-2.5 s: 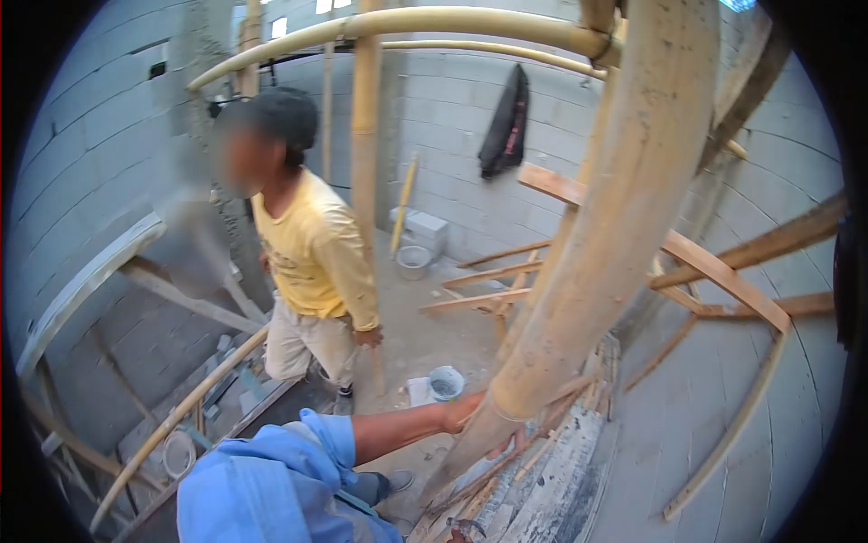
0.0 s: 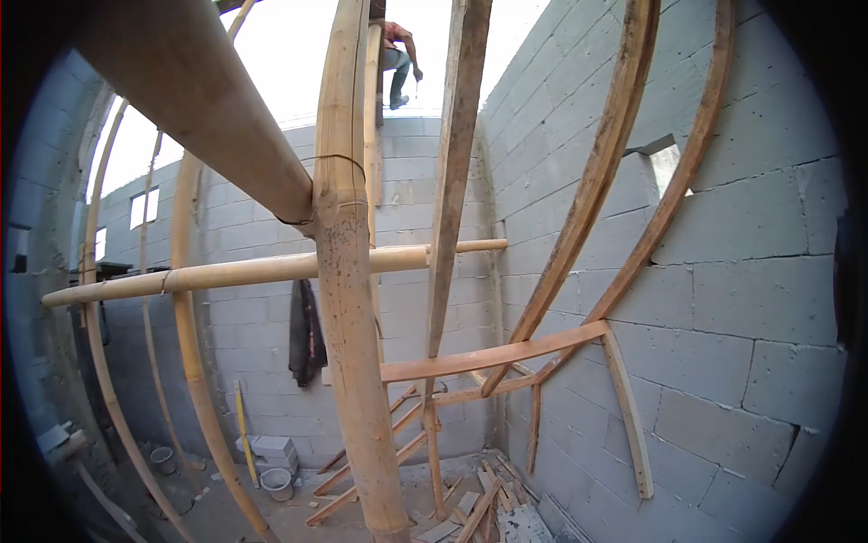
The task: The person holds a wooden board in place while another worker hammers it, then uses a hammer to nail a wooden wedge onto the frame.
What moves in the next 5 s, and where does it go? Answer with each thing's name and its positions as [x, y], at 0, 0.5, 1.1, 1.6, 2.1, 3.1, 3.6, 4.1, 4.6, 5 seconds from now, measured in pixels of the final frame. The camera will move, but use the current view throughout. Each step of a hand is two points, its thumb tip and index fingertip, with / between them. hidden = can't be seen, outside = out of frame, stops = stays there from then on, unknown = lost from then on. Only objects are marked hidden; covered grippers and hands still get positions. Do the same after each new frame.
claw hammer: hidden hidden hidden outside outside [483, 525] [513, 500] [592, 366] [594, 377] [598, 370]

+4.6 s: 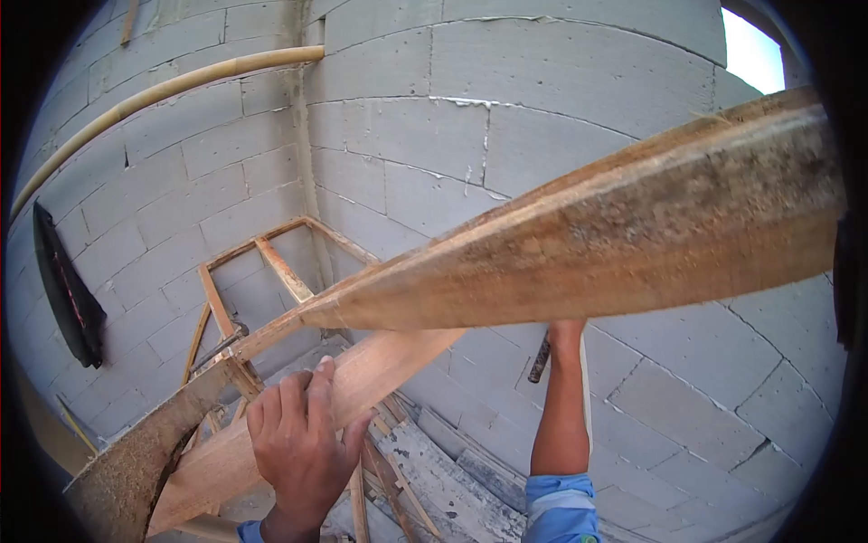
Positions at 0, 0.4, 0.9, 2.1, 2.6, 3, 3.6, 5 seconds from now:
claw hammer: [544, 350] [561, 346] [576, 350] [424, 535] [518, 451] [513, 454] outside outside
left hand: [363, 421]/[324, 365] [360, 425]/[324, 368] [359, 422]/[327, 370] [376, 450]/[340, 395] [370, 412]/[352, 380] [378, 400]/[333, 353] outside outside
right hand: [552, 278]/[560, 265] [575, 272]/[560, 281] [584, 319]/[573, 331] [418, 541]/[426, 534] [520, 464]/[524, 471] [509, 468]/[502, 476] outside outside

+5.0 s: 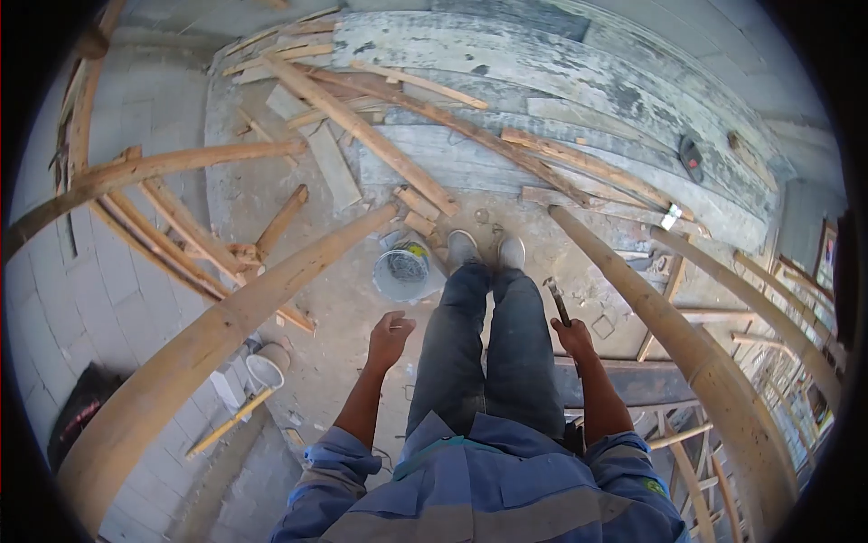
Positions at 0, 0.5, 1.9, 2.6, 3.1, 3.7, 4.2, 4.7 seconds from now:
claw hammer: [562, 311] [537, 271] [521, 283] [520, 284] [513, 295] [516, 299] [509, 289] [519, 296]
bunch of steel nails: hidden hidden hidden hidden hidden hidden [404, 289] [424, 285]
left hand: [412, 323]/[402, 314] [425, 334]/[416, 330] [507, 337]/[503, 334] [465, 293]/[463, 297] [416, 276]/[406, 267] [409, 264]/[407, 263] [405, 282]/[406, 289] [425, 281]/[422, 281]
right hand: [553, 321]/[567, 334] [530, 284]/[548, 297] [515, 299]/[535, 298] [512, 296]/[528, 300] [503, 300]/[516, 311] [506, 310]/[522, 319] [501, 301]/[519, 308] [509, 302]/[525, 309]

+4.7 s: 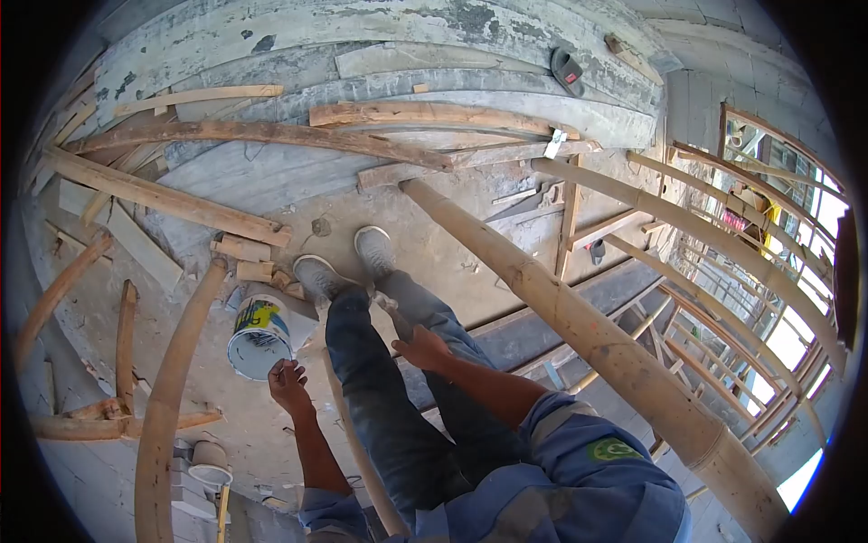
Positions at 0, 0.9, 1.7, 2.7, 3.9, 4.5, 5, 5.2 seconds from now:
claw hammer: [403, 327] [426, 345] [444, 359] [431, 352] [339, 357] [199, 223] [49, 216] hidden
small wooden wedge: hidden [485, 237] [485, 237] [470, 236] [241, 214] hidden hidden hidden
bunch of steel nails: [287, 367] hidden hidden hidden [362, 218] hidden hidden hidden
left hand: [286, 363]/[283, 362] [394, 361]/[391, 354] [433, 339]/[437, 342] [434, 336]/[431, 342] [338, 339]/[346, 357] [210, 199]/[224, 208] [61, 184]/[66, 186] unknown
right hand: [394, 343]/[417, 335] [423, 364]/[440, 346] [492, 213]/[497, 205] [475, 226]/[477, 231] [337, 209]/[339, 222] unknown

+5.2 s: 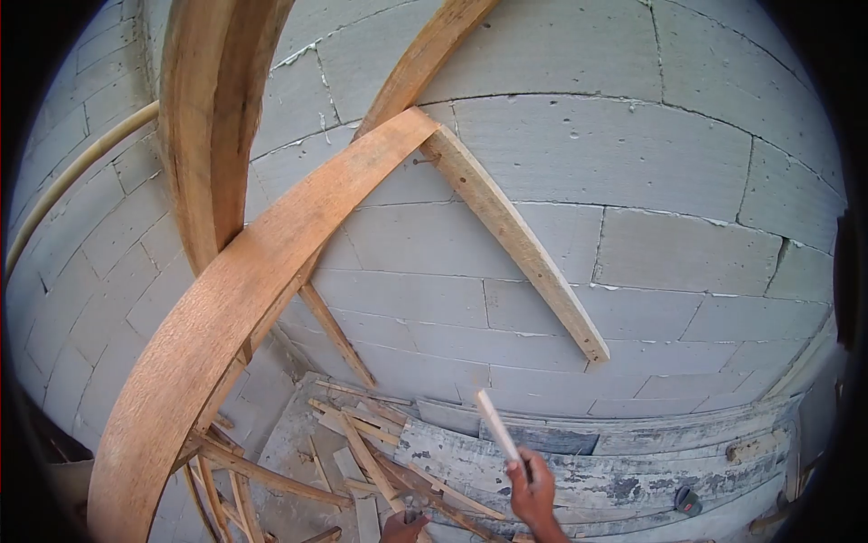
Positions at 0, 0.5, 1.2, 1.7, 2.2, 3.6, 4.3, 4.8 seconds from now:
claw hammer: [410, 516] [478, 520] [460, 469] [470, 425] [513, 416] [506, 521] outside outside
small wooden wedge: [500, 432] [501, 500] [443, 452] [431, 391] [439, 326] [504, 486] [511, 499] [511, 509]
bunch of steel nails: [528, 470] [527, 531] hidden hidden hidden hidden hidden hidden
left hand: [426, 518]/[420, 513] [496, 494]/[489, 486] [467, 462]/[470, 438] [442, 436]/[442, 411] [451, 380]/[437, 326] [479, 498]/[489, 467] [478, 518]/[492, 493] [481, 527]/[493, 504]
right hand: [511, 465]/[513, 457] [513, 527]/[516, 510] [453, 500]/[448, 502] [453, 466]/[458, 467] [492, 448]/[488, 456] [493, 536]/[493, 542] outside outside

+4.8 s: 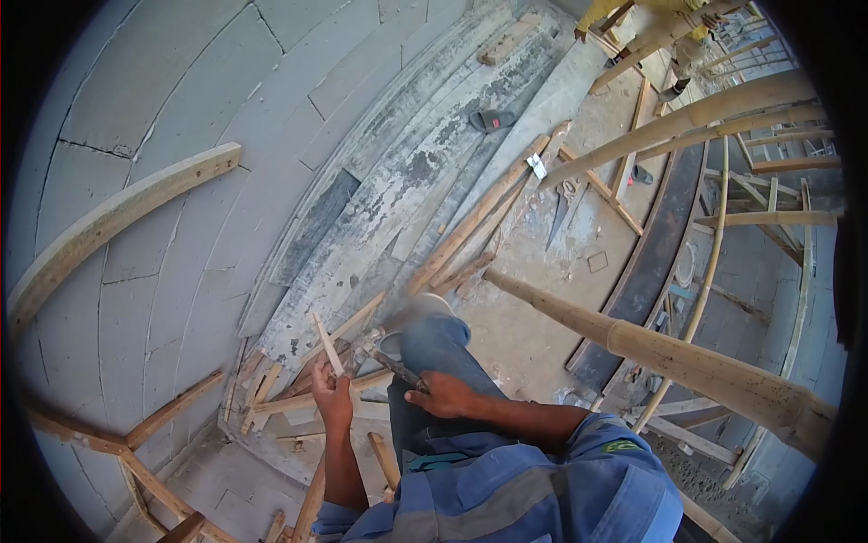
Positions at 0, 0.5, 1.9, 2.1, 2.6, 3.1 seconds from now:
claw hammer: [400, 369] [461, 373] [602, 389] [610, 393] [646, 363] [711, 324]
small wooden wedge: [331, 352] [380, 348] [566, 401] [599, 400] [637, 371] [690, 354]
left hand: [348, 376]/[327, 353] [395, 366]/[377, 351] [569, 400]/[556, 399] [589, 395]/[576, 392] [621, 369]/[614, 361] [691, 343]/[687, 338]
right hand: [408, 396]/[424, 391] [469, 393]/[478, 382] [612, 403]/[615, 395] [622, 405]/[624, 398] [658, 377]/[655, 371] [716, 340]/[709, 332]

